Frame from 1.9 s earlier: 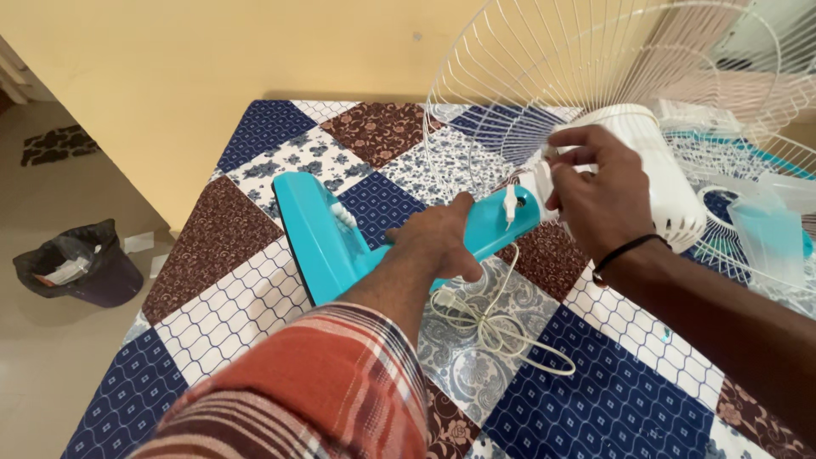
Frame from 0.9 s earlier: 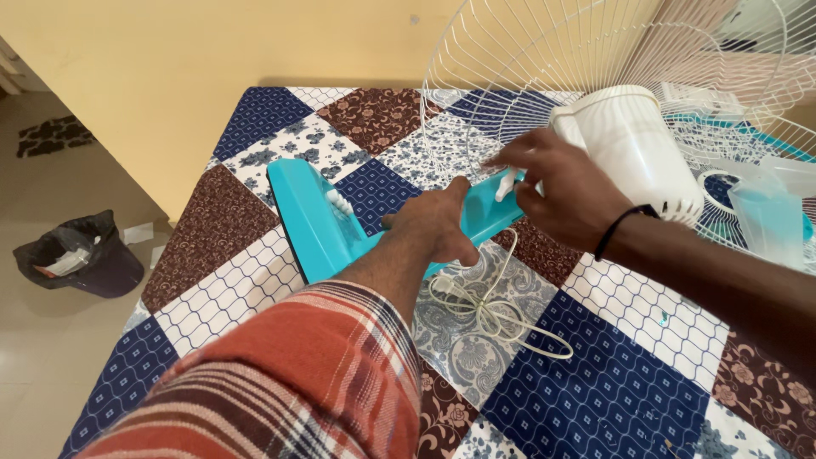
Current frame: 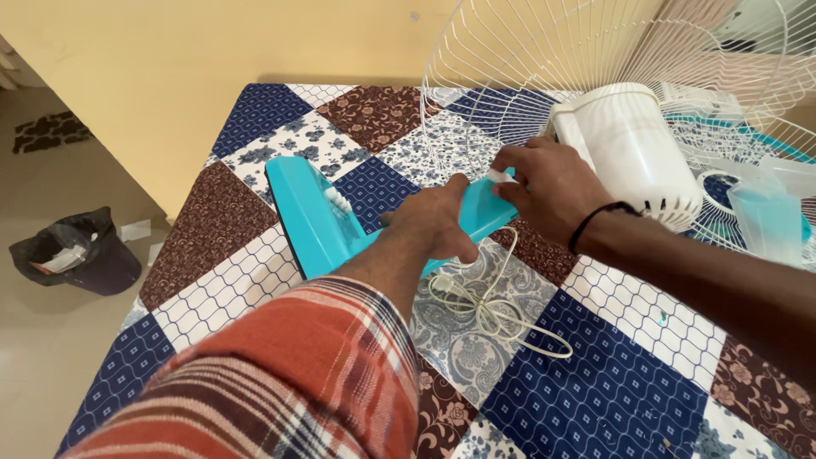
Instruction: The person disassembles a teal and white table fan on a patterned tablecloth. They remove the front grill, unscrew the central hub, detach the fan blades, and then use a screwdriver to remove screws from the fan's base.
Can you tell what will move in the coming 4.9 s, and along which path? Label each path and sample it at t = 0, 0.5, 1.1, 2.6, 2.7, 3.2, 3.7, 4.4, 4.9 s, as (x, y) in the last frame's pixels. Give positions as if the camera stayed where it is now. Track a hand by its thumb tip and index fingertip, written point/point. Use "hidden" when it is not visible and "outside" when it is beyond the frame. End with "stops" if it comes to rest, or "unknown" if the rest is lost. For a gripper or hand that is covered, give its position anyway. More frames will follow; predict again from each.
right hand: (497, 191)/(501, 174) (505, 180)/(503, 134) (490, 173)/(523, 168) (495, 157)/(509, 170) (490, 163)/(510, 181) (485, 179)/(505, 169) (508, 182)/(483, 167) (482, 171)/(513, 187) (508, 184)/(487, 186)

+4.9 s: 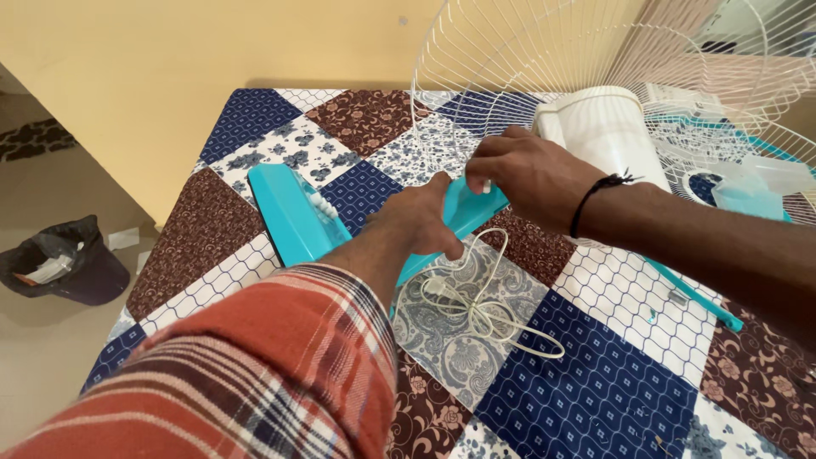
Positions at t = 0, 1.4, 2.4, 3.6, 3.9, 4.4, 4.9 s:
white wing bolt: (485, 186) (480, 177) (486, 174) stops
right hand: (501, 183)/(481, 186) (509, 150)/(487, 126) (504, 165)/(472, 159) (525, 118)/(525, 102) (475, 171)/(495, 154) (504, 176)/(479, 181) (522, 115)/(523, 110)

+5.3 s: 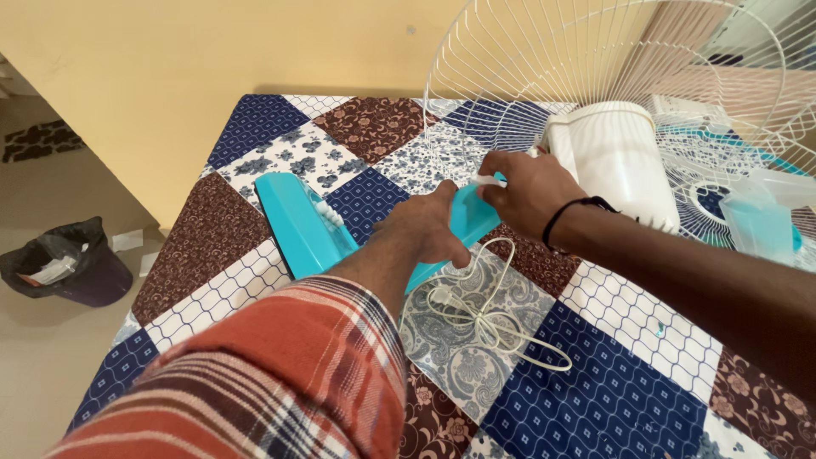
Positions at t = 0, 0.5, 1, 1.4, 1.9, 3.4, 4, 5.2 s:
teal and white table fan: (472, 214) (472, 215) (476, 214) (470, 212) (469, 204) (451, 201) (450, 200) (467, 209)
white wing bolt: (488, 181) (504, 180) (575, 159) (700, 179) (748, 277) (707, 362) (729, 365) hidden
left hand: (455, 269)/(447, 197) (457, 270)/(447, 196) (452, 272)/(444, 193) (456, 268)/(440, 189) (457, 267)/(440, 195) (447, 260)/(423, 187) (453, 258)/(425, 184) (450, 268)/(431, 199)
right hand: (480, 191)/(485, 175) (488, 192)/(490, 194) (565, 174)/(557, 152) (679, 188)/(686, 170) (735, 280)/(745, 261) (707, 360)/(701, 353) (762, 372)/(746, 366) (594, 208)/(646, 197)

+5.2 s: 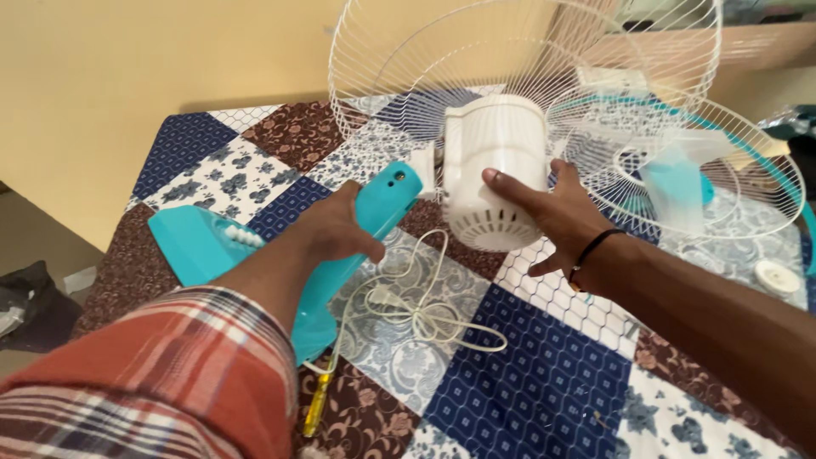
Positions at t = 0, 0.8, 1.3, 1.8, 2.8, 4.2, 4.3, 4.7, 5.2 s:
teal and white table fan: (384, 201) (388, 198) (392, 198) (403, 207) (441, 243) (407, 210) (404, 206) (394, 216) (398, 222)
left hand: (377, 260)/(357, 197) (383, 257)/(355, 184) (388, 258)/(363, 197) (392, 268)/(371, 192) (407, 274)/(415, 215) (378, 246)/(362, 225) (370, 246)/(353, 237) (349, 251)/(333, 233) (380, 255)/(338, 219)
right hand: (488, 185)/(550, 168) (487, 169)/(528, 163) (492, 166)/(520, 142) (507, 161)/(523, 119) (606, 195)/(589, 197) (641, 126)/(642, 102) (628, 130)/(628, 112) (613, 154)/(604, 145) (612, 190)/(603, 173)

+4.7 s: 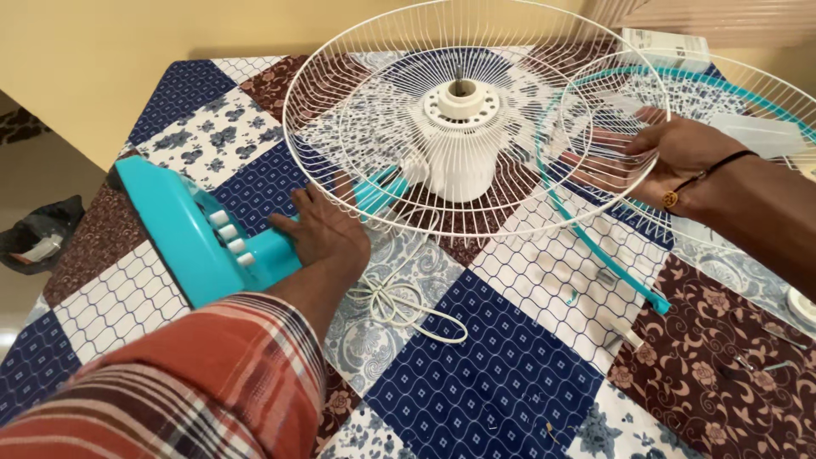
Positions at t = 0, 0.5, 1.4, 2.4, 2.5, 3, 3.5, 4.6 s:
teal and white table fan: (380, 190) (383, 197) (382, 209) (385, 199) (388, 194) (389, 200) (394, 197) (404, 200)
left hand: (334, 223)/(321, 202) (358, 231)/(318, 189) (266, 225)/(245, 209) (365, 257)/(337, 209) (364, 247)/(338, 210) (360, 261)/(325, 208) (369, 263)/(328, 204) (350, 218)/(323, 210)
right hand: (632, 140)/(626, 128) (633, 181)/(626, 160) (633, 198)/(622, 208) (638, 188)/(614, 202) (641, 191)/(616, 204) (649, 166)/(619, 179) (648, 171)/(622, 185) (646, 203)/(641, 214)

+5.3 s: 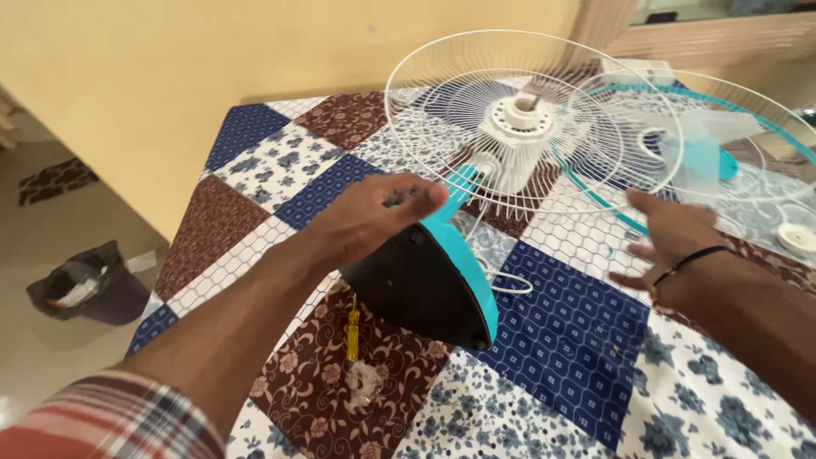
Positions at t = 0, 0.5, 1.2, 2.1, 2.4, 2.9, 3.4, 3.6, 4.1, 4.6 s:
teal and white table fan: (456, 189) (443, 198) (486, 163) (517, 151) (516, 161) (485, 183) (487, 169) stops
yellow screwdriver: (353, 329) (353, 329) (353, 329) hidden hidden hidden (343, 306) (338, 314) (336, 315) (459, 218)
left hand: (430, 201)/(434, 205) (427, 287)/(435, 240) (479, 218)/(471, 183) (513, 186)/(493, 163) (504, 193)/(485, 176) (443, 281)/(400, 253) (364, 353)/(351, 325) (356, 367)/(350, 340) (342, 340)/(317, 319) (481, 248)/(463, 227)
right hand: (627, 198)/(662, 203) (628, 196)/(618, 238) (633, 127)/(621, 148) (613, 79)/(609, 93) (677, 125)/(663, 135) (639, 190)/(629, 190) (577, 238)/(567, 241) (580, 245)/(571, 253) (589, 262)/(578, 265) (578, 260)/(566, 265)

